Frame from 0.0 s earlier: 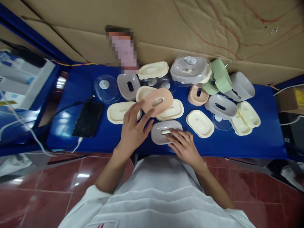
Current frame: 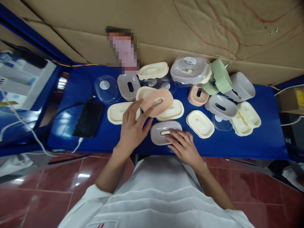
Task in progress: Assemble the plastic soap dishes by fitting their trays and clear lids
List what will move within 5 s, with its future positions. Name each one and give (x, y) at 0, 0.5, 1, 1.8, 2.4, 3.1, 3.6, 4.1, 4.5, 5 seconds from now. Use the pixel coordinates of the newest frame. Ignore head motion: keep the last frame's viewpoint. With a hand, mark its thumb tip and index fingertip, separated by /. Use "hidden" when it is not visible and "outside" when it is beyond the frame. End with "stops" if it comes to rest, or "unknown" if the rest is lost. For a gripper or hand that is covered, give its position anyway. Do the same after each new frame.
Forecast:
lavender slotted soap tray: (166, 132) (167, 132) (175, 135) (173, 134) (171, 132) (241, 124) (269, 133) (96, 138) (67, 135) (88, 93)
clear lid with sticker: (222, 121) (222, 121) (224, 123) (174, 136) (172, 133) (241, 124) (269, 131) (95, 138) (65, 135) (86, 91)
cream soap dish base: (165, 132) (166, 132) (174, 135) hidden hidden hidden hidden hidden hidden hidden
lavender slotted soap tray: (129, 87) (129, 87) (129, 87) (129, 87) (129, 87) (129, 87) (129, 87) (129, 87) (129, 87) (147, 95)
clear lid with sticker: (107, 89) (107, 89) (107, 89) (107, 89) (107, 89) (107, 89) (107, 89) (107, 89) (110, 90) (127, 106)
left hand: (149, 118)/(153, 106) (157, 143)/(160, 138) (166, 146)/(167, 142) (165, 146)/(169, 136) (165, 145)/(167, 136) (159, 142)/(161, 131) (152, 134)/(153, 124) (113, 146)/(85, 141) (95, 138)/(56, 140) (106, 102)/(78, 95)
right hand: (170, 145)/(166, 138) (213, 121)/(214, 112) (219, 129)/(217, 127) (194, 137)/(190, 122) (178, 144)/(173, 130) (225, 137)/(258, 131) (239, 146)/(284, 145) (139, 129)/(122, 110) (118, 113)/(105, 95) (140, 123)/(126, 112)

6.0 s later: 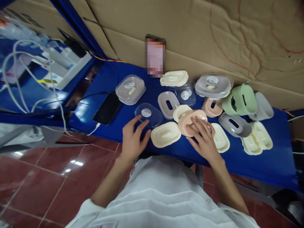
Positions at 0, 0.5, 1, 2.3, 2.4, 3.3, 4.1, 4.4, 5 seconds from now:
lavender slotted soap tray: (131, 89) (131, 90) (137, 89) stops
clear lid with sticker: (130, 88) (131, 88) (137, 87) stops
cream soap dish base: (166, 134) (166, 134) (166, 136) (153, 138) (150, 143) (136, 137) hidden hidden hidden
lavender slotted soap tray: (169, 104) (169, 104) (169, 104) (159, 120) (159, 133) (138, 137) (144, 134) (128, 116) (127, 116)
clear lid with sticker: (149, 115) (153, 115) (154, 114) (143, 110) (143, 110) (150, 114) (142, 134) (127, 116) (127, 116)
peach slotted soap tray: (192, 122) (193, 121) (193, 121) (193, 121) (193, 121) (193, 121) (193, 121) (190, 120) (149, 131)
cream soap dish base: (191, 114) (191, 114) (191, 114) (191, 114) (191, 114) (191, 114) (191, 114) (191, 114) (156, 140)
left hand: (149, 131)/(148, 121) (138, 114)/(138, 103) (140, 125)/(148, 114) (149, 146)/(147, 136) (148, 145)/(148, 138) (131, 147)/(128, 134) (136, 144)/(132, 126) (135, 132)/(122, 121) (145, 144)/(142, 138)
right hand: (188, 136)/(186, 126) (173, 155)/(168, 152) (169, 151)/(165, 146) (167, 137)/(162, 131) (167, 147)/(160, 143) (150, 127)/(150, 112) (151, 148)/(145, 134) (183, 135)/(181, 124) (163, 150)/(162, 143)

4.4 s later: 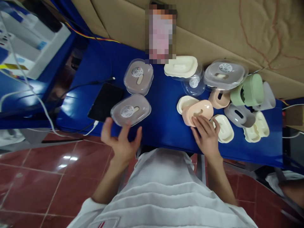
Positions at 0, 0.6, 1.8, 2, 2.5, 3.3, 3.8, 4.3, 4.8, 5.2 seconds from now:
peach slotted soap tray: (198, 112) (158, 126) (174, 123) (177, 124) (178, 125) (173, 123) stops
cream soap dish base: (191, 120) (168, 137) (175, 124) (176, 124) (179, 126) (173, 123) (173, 121) (174, 121) hidden hidden
clear lid with sticker: (194, 84) (194, 84) (194, 84) (194, 84) (194, 84) (194, 84) (194, 85) (201, 99) (176, 124) (176, 123)
left hand: (142, 129)/(131, 119) (154, 140)/(153, 135) (163, 134)/(168, 129) (165, 135)/(172, 131) (166, 133)/(173, 129) (163, 131)/(167, 128) (164, 131)/(168, 127) (165, 130)/(168, 116) (166, 134)/(169, 118) (167, 134)/(170, 119)
right hand: (192, 129)/(192, 118) (172, 145)/(170, 138) (177, 138)/(182, 126) (178, 140)/(185, 130) (180, 139)/(185, 129) (181, 135)/(179, 126) (184, 76)/(193, 58) (205, 117)/(218, 101) (179, 135)/(178, 125) (180, 135)/(180, 127)

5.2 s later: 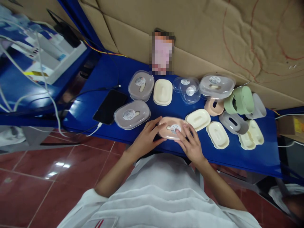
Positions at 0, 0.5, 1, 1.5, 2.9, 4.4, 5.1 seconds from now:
peach slotted soap tray: (172, 128) (171, 131) (135, 74) (139, 77) stops
clear lid with sticker: (173, 128) (172, 131) (135, 72) (139, 74) stops
cream soap dish base: (198, 120) (198, 120) (198, 120) (198, 120) (197, 120) (181, 132) (182, 132)
peach slotted soap tray: (215, 106) (215, 106) (215, 106) (215, 106) (215, 106) (181, 131) (183, 132)
clear lid with sticker: (217, 84) (217, 84) (217, 84) (217, 84) (217, 84) (217, 84) (213, 106)
lavender slotted soap tray: (216, 87) (216, 87) (216, 87) (216, 87) (216, 87) (216, 87) (211, 107)
cream soap dish base: (163, 92) (163, 92) (163, 92) (163, 92) (165, 122) (165, 113) (165, 113)
left hand: (164, 138)/(168, 124) (162, 141)/(163, 130) (143, 87)/(122, 77) (143, 107)/(118, 77) (157, 135)/(160, 131) (171, 140)/(178, 138) (174, 140)/(180, 130)
right hand: (177, 140)/(176, 131) (182, 143)/(190, 129) (163, 124)/(162, 111) (164, 123)/(162, 110) (194, 125)/(192, 115) (188, 149)/(183, 141) (208, 121)/(214, 109)

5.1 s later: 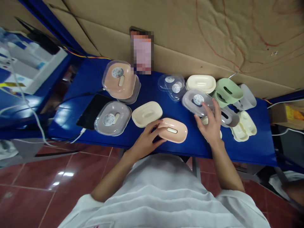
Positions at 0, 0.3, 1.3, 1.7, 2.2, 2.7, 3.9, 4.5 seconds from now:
peach slotted soap tray: (172, 130) (174, 130) (149, 131) (105, 114) (108, 113) stops
clear lid with sticker: (199, 101) (199, 106) (147, 131) (103, 113) (106, 112) stops
lavender slotted soap tray: (198, 103) (191, 111) (191, 111) (191, 111) (191, 111) (160, 121) (162, 125) (161, 125)
cream soap dish base: (147, 114) (147, 114) (147, 114) (151, 119) (152, 122) (159, 128) hidden hidden
clear lid with sticker: (167, 82) (167, 82) (167, 82) (167, 82) (167, 82) (167, 82) (161, 123) (161, 124)
left hand: (164, 139)/(169, 129) (166, 140)/(170, 129) (143, 141)/(136, 133) (122, 124)/(93, 119) (144, 134)/(145, 127) (155, 133)/(159, 124) (158, 136)/(152, 117) (156, 136)/(152, 117)
right hand: (197, 118)/(202, 105) (197, 120)/(204, 108) (173, 142)/(179, 124) (160, 136)/(155, 126) (192, 123)/(190, 115) (170, 133)/(159, 129) (169, 137)/(161, 127) (168, 136)/(160, 128)

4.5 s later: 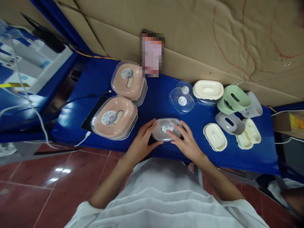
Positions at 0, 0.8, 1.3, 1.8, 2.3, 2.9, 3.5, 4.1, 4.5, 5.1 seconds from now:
lavender slotted soap tray: (167, 129) (161, 101) (160, 96) stops
clear lid with sticker: (167, 129) (162, 99) (160, 95) stops
cream soap dish base: (215, 137) (215, 137) (203, 134) (198, 143) (181, 145) (180, 152) (159, 145) hidden hidden hidden
lavender slotted soap tray: (230, 123) (230, 123) (230, 123) (216, 130) (205, 131) (186, 143) (159, 145) (169, 134) (169, 135) (155, 121)
clear lid with sticker: (181, 101) (185, 125) (169, 121) (166, 119) (166, 119) (166, 119) (167, 119) (169, 133) (170, 134) (156, 120)
clear lid with sticker: (184, 90) (184, 90) (184, 90) (184, 90) (184, 90) (184, 90) (184, 90) (184, 90) (184, 90) (184, 101)
left hand: (162, 141)/(159, 122) (166, 123)/(156, 105) (165, 134)/(171, 124) (185, 147)/(189, 144) (171, 154)/(174, 150) (172, 151)/(181, 146) (153, 159)/(158, 154) (161, 146)/(166, 136) (162, 145)/(167, 137) (158, 133)/(157, 129)
right hand: (173, 141)/(166, 133) (191, 143)/(189, 131) (212, 139)/(211, 129) (220, 142)/(216, 137) (206, 139)/(207, 130) (189, 157)/(185, 149) (173, 130)/(169, 117) (175, 145)/(167, 137) (176, 145)/(170, 139) (179, 119)/(179, 106)

